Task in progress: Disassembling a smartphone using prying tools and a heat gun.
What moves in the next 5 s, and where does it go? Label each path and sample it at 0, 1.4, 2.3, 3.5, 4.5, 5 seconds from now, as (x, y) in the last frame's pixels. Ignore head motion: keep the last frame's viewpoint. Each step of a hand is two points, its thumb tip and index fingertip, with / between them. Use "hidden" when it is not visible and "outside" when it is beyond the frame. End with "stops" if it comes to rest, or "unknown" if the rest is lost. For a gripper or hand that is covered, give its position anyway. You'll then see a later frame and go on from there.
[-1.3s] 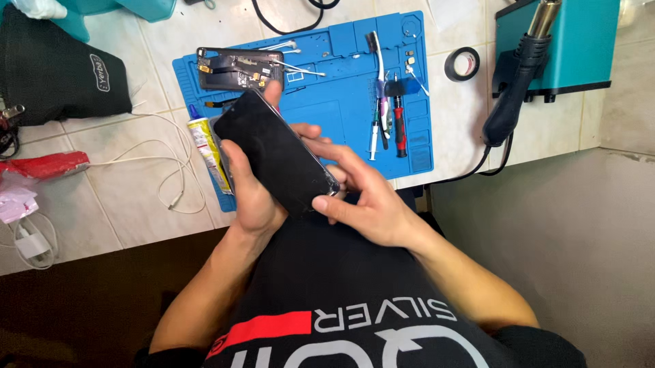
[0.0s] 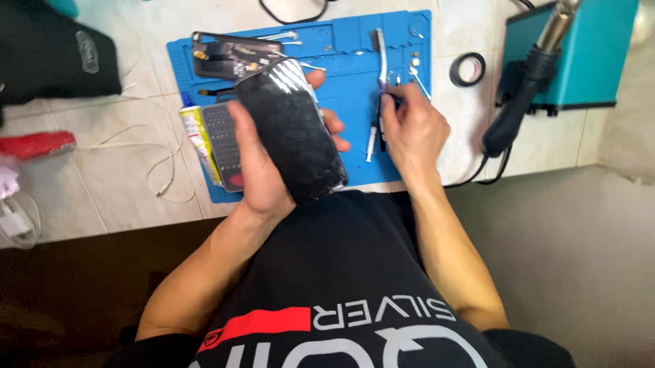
black smartphone with cracked screen: (292, 131) (226, 156) (247, 167) (273, 183) (257, 177) (246, 174)
thin blue plastic prying card: (394, 96) (292, 210) (353, 180) (357, 146) (358, 168) (313, 207)
left hand: (229, 109)/(321, 79) (139, 139)/(254, 92) (176, 153)/(286, 106) (235, 179)/(327, 186) (184, 150)/(294, 112) (173, 144)/(282, 110)
right hand: (388, 97)/(390, 95) (326, 187)/(330, 202) (361, 145)/(383, 150) (385, 140)/(413, 123) (379, 147)/(397, 146) (331, 196)/(339, 205)

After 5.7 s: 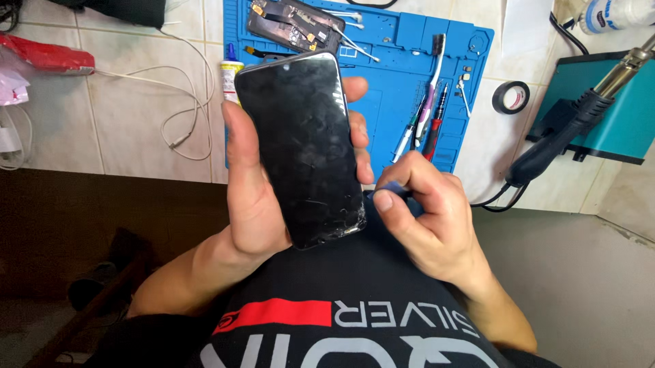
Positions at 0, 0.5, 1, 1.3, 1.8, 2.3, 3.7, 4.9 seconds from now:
black smartphone with cracked screen: (301, 150) (305, 148) (306, 144) (306, 144) (307, 143) (309, 140) (343, 107) (341, 151)
thin blue plastic prying card: (390, 191) (391, 190) (392, 186) (391, 184) (390, 182) (403, 176) (476, 128) (445, 145)
left hand: (226, 111)/(357, 89) (232, 111)/(356, 86) (240, 110)/(354, 82) (240, 111)/(354, 84) (245, 110)/(355, 84) (244, 104)/(352, 75) (319, 125)/(291, 57) (339, 145)/(356, 102)
right hand: (381, 193)/(390, 203) (374, 186)/(384, 204) (371, 182)/(385, 198) (371, 181)/(384, 195) (370, 180)/(384, 194) (391, 174)/(393, 183) (456, 114)/(465, 113) (416, 146)/(433, 115)

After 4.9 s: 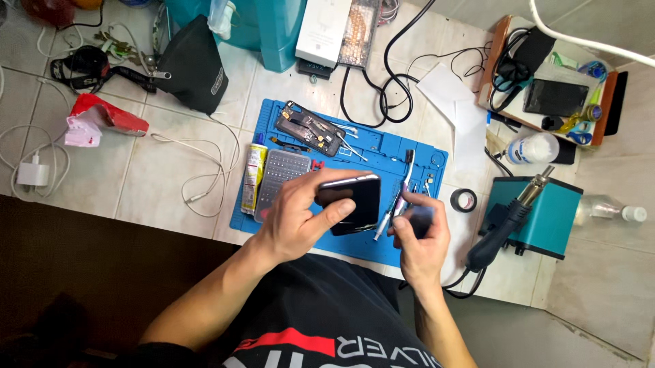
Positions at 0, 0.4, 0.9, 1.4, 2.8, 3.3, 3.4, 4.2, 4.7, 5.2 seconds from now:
black smartphone with cracked screen: (350, 202) (364, 212) (363, 220) (374, 214) (349, 199) (353, 216) (354, 220) (351, 223) (356, 225) (360, 223)
thin blue plastic prying card: (418, 218) (423, 214) (422, 216) (439, 208) (395, 219) (388, 231) (390, 234) (423, 194) (426, 199) (430, 198)
left hand: (350, 198)/(362, 173) (374, 210)/(396, 168) (374, 222)/(388, 165) (363, 203)/(375, 166) (308, 160)/(368, 151) (330, 178)/(382, 164) (335, 177)/(386, 168) (347, 191)/(387, 188) (358, 196)/(397, 192) (355, 195)/(376, 202)
right hand: (396, 215)/(408, 196) (392, 212)/(402, 192) (396, 215)/(399, 219) (421, 202)/(419, 214) (374, 222)/(375, 217) (362, 240)/(371, 230) (365, 246)/(375, 237) (381, 200)/(388, 177) (386, 205)/(390, 195) (398, 203)/(397, 197)

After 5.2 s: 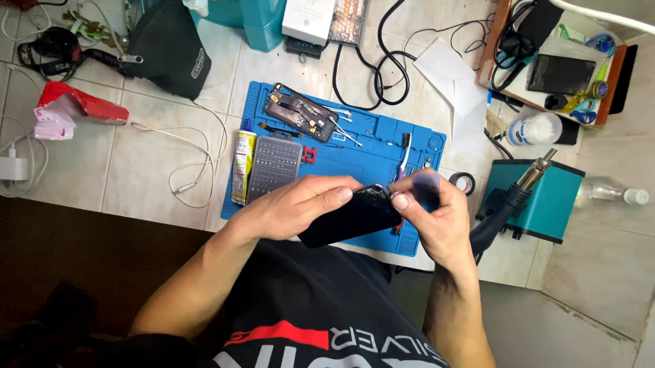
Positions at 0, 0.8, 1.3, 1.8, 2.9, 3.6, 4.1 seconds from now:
black smartphone with cracked screen: (351, 217) (362, 197) (335, 169) (338, 177) (360, 240) (357, 248) (366, 232)
thin blue plastic prying card: (425, 189) (438, 186) (414, 194) (405, 218) (431, 244) (422, 239) (434, 231)
left hand: (345, 189)/(368, 194) (339, 177)/(369, 169) (324, 195)/(366, 144) (303, 148)/(367, 160) (356, 244)/(379, 219) (360, 258)/(373, 224) (369, 239)/(382, 211)
right hand: (391, 196)/(390, 188) (408, 188)/(412, 186) (395, 193)/(394, 201) (383, 222)/(384, 217) (429, 241)/(424, 247) (433, 235)/(417, 240) (429, 231)/(430, 241)

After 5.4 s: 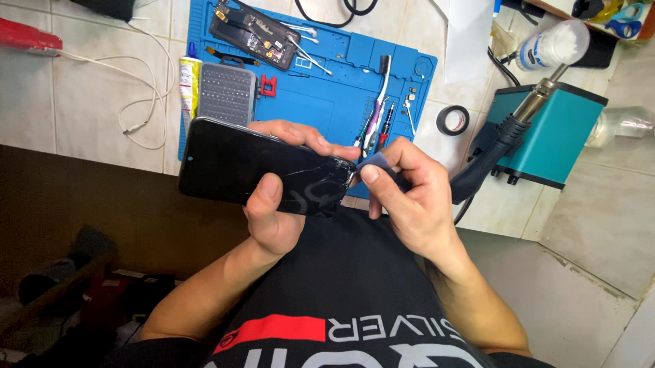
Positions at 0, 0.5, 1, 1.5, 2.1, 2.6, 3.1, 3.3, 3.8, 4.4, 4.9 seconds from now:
thin blue plastic prying card: (382, 169) (384, 170) (382, 170) (384, 169) (382, 175) (381, 183) stops
left hand: (274, 178)/(297, 144) (282, 179)/(303, 143) (282, 176)/(302, 143) (277, 167)/(311, 143) (270, 156)/(313, 140) (280, 165)/(318, 145) (284, 164)/(323, 146) (284, 163)/(321, 143) stops
right hand: (367, 168)/(378, 182) (368, 167)/(382, 185) (369, 165)/(382, 182) (374, 167)/(379, 179) (369, 174)/(372, 185) (366, 182)/(379, 192) (366, 185)/(384, 195) (369, 182)/(390, 192) (366, 181)/(382, 191) stops

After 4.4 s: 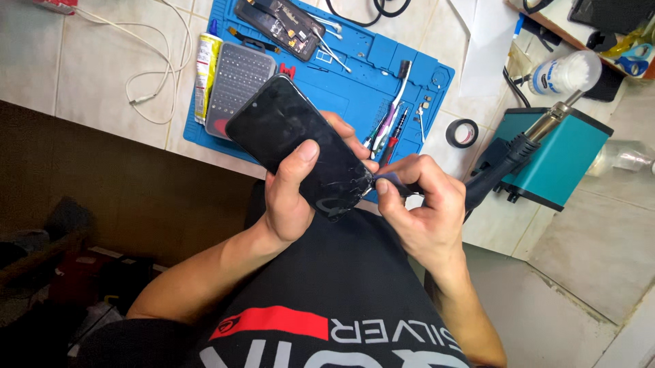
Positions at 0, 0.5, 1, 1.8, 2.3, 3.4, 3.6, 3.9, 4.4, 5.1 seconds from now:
black smartphone with cracked screen: (300, 145) (299, 144) (299, 144) (299, 139) (314, 134) (319, 138) (316, 137) (315, 140) (341, 148) (333, 142)
thin blue plastic prying card: (395, 184) (393, 185) (396, 186) (397, 183) (403, 184) (413, 171) (417, 168) (415, 166) (443, 151) (419, 182)
left hand: (314, 148)/(345, 134) (313, 146)/(345, 133) (312, 146)/(344, 134) (312, 144)/(346, 131) (318, 129)/(361, 130) (315, 122)/(350, 116) (316, 130)/(348, 114) (320, 134)/(346, 115) (342, 150)/(359, 106) (356, 180)/(364, 115)
right hand: (381, 180)/(398, 192) (380, 180)/(398, 194) (382, 183)/(401, 195) (379, 180)/(397, 191) (388, 181)/(399, 189) (389, 181)/(411, 177) (389, 174)/(414, 173) (393, 177)/(413, 175) (415, 163)/(432, 151) (401, 193)/(395, 174)

